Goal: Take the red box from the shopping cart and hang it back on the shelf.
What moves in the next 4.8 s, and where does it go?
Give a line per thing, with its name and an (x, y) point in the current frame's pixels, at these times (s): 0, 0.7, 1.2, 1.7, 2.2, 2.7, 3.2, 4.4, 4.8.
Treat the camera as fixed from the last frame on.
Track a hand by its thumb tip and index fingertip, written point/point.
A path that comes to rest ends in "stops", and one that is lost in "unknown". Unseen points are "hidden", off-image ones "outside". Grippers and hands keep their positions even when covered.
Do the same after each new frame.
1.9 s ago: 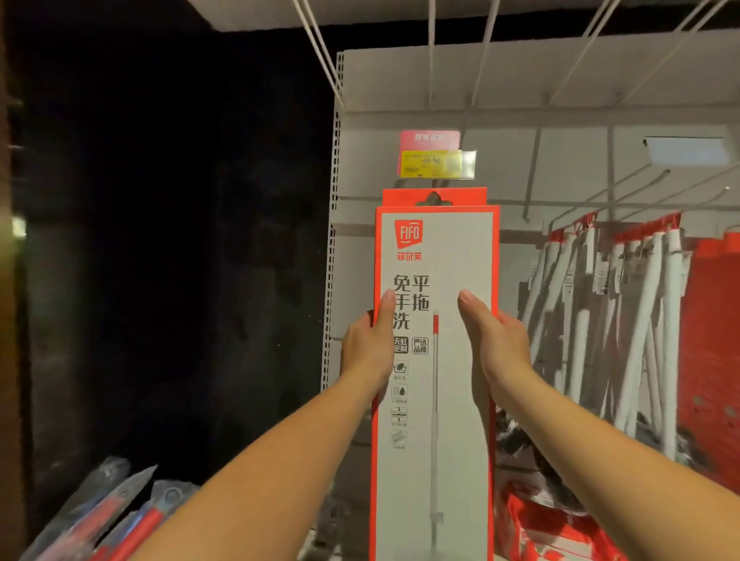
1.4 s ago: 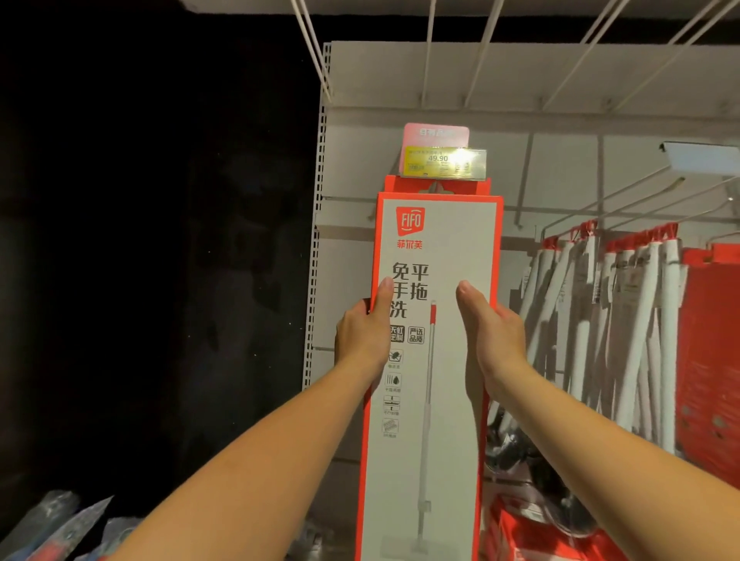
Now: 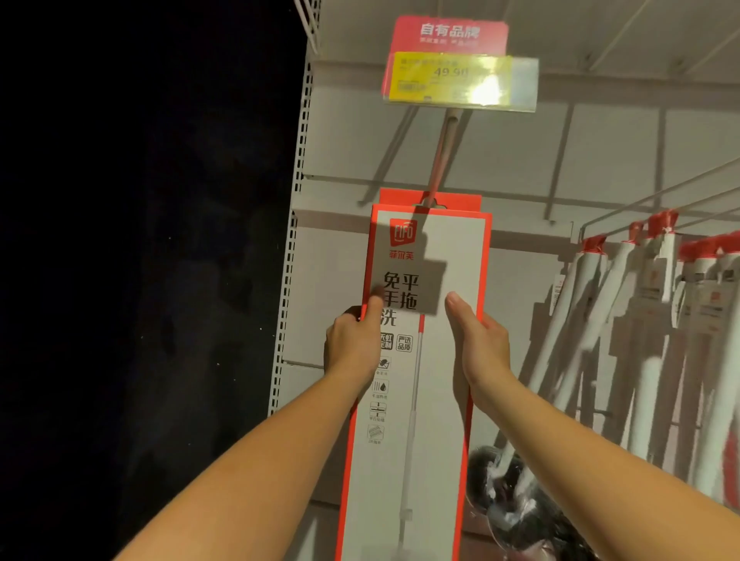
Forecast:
red and white mop box: (413, 400) (412, 373) (404, 384) (400, 381) (400, 381) (400, 381) hidden hidden hidden
left hand: (373, 292)/(381, 327) (389, 285)/(396, 302) (382, 313)/(384, 323) (390, 457)/(368, 444) outside unknown
right hand: (451, 295)/(443, 303) (438, 295)/(434, 296) (454, 321)/(436, 335) (443, 463)/(460, 445) outside unknown

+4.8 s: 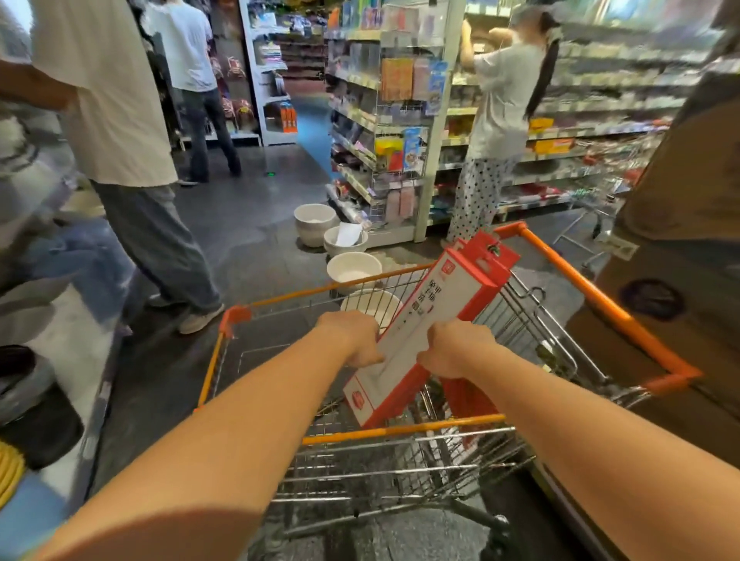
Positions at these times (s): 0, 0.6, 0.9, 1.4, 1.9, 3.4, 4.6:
red and white mop box: (419, 338) (419, 338) (432, 334) (435, 341) (412, 327) (215, 300) hidden
left hand: (386, 351)/(369, 347) (455, 276)/(442, 264) (468, 259)/(450, 242) (472, 267)/(446, 252) (432, 265)/(420, 253) outside unknown
right hand: (417, 347)/(431, 337) (474, 282)/(487, 272) (471, 284)/(505, 282) (459, 293)/(485, 290) (430, 281)/(456, 269) outside unknown

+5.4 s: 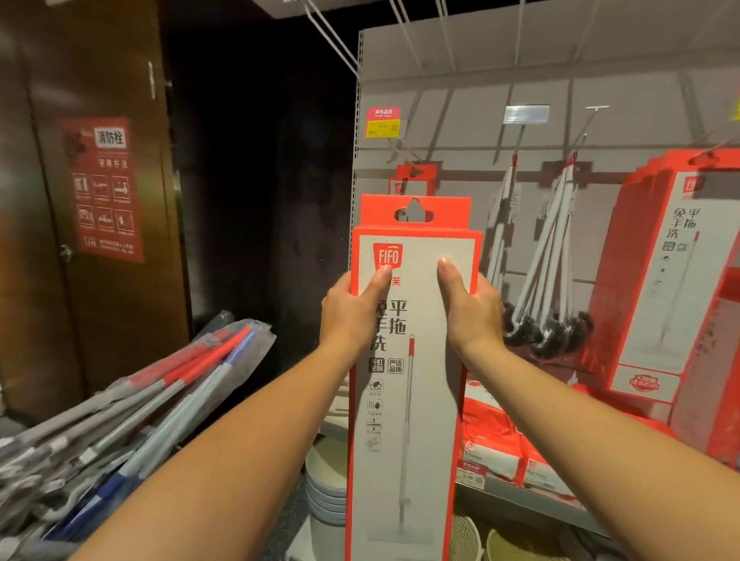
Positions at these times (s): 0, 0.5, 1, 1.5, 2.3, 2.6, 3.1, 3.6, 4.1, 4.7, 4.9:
red and white mop box: (408, 399) (369, 329) (352, 275) (374, 251) (374, 238) (378, 232) (383, 239) (386, 238) (391, 237) stops
left hand: (385, 265)/(383, 273) (358, 233)/(363, 244) (356, 199)/(363, 212) (371, 184)/(376, 196) (369, 169)/(374, 180) (375, 164)/(380, 176) (383, 179)/(387, 193) (389, 180)/(390, 190) (394, 185)/(398, 191) (393, 202)/(390, 204) (391, 223)/(390, 221)
right hand: (444, 257)/(439, 267) (405, 224)/(404, 238) (390, 193)/(391, 207) (401, 174)/(401, 192) (398, 158)/(400, 177) (404, 155)/(404, 172) (409, 170)/(411, 189) (414, 177)/(421, 192) (416, 181)/(429, 190) (412, 202)/(423, 207) (411, 225)/(421, 228)

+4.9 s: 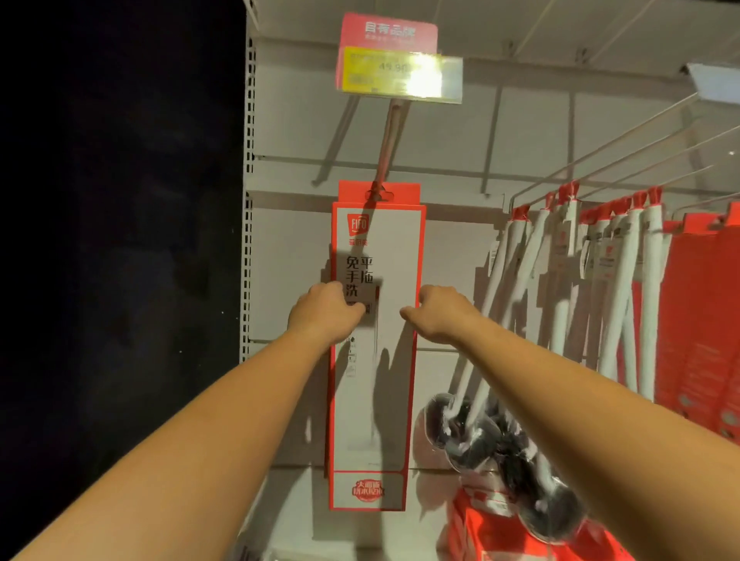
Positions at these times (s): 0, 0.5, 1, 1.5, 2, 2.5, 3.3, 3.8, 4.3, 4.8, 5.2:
left hand: (358, 304)/(348, 298) (391, 406)/(366, 393) (487, 511)/(450, 487) outside unknown
right hand: (405, 309)/(419, 310) (457, 411)/(469, 392) (577, 536)/(624, 554) unknown

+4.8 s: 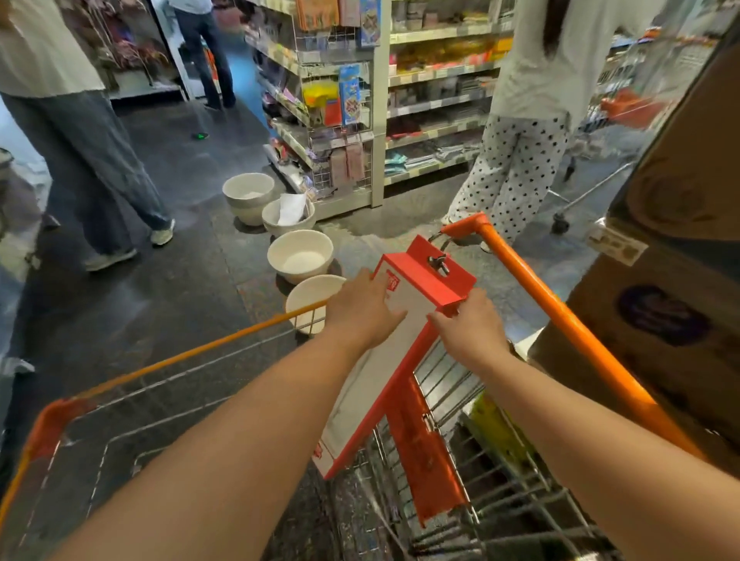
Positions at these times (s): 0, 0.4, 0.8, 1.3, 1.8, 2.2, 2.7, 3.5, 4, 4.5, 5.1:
red and white mop box: (379, 361) (387, 362) (391, 361) (372, 363) (327, 378) (230, 380) outside hidden hidden hidden hidden
left hand: (406, 304)/(387, 272) (415, 270)/(384, 234) (409, 270)/(383, 253) (372, 279)/(364, 284) (293, 349)/(257, 312) (94, 327)/(51, 308) unknown
right hand: (424, 308)/(453, 297) (416, 297)/(455, 289) (413, 301)/(453, 290) (383, 315)/(421, 293) (300, 338)/(330, 277) (122, 329)/(91, 217) unknown

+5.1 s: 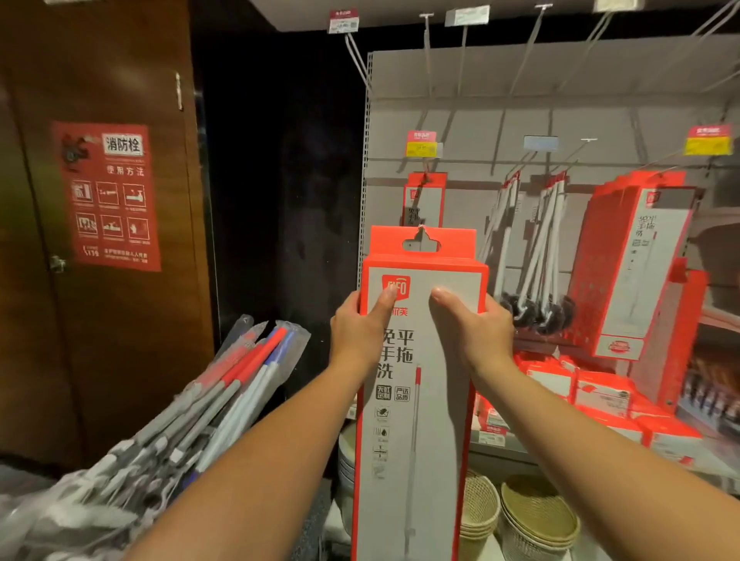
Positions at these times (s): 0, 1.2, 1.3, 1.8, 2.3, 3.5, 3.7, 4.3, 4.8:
red and white mop box: (415, 426) (434, 299) (429, 293) (416, 259) (416, 256) (419, 248) stops
left hand: (389, 288)/(388, 296) (420, 219)/(419, 231) (418, 216)/(417, 227) (405, 187)/(407, 199) (404, 185)/(406, 197) (409, 186)/(410, 196) (411, 188)/(405, 194) (412, 194)/(410, 200) (407, 240)/(405, 236)
right hand: (435, 289)/(445, 291) (443, 219)/(447, 222) (440, 216)/(444, 220) (425, 188)/(428, 193) (422, 184)/(426, 189) (429, 185)/(431, 190) (429, 186)/(431, 194) (426, 191)/(430, 197) (425, 243)/(435, 243)

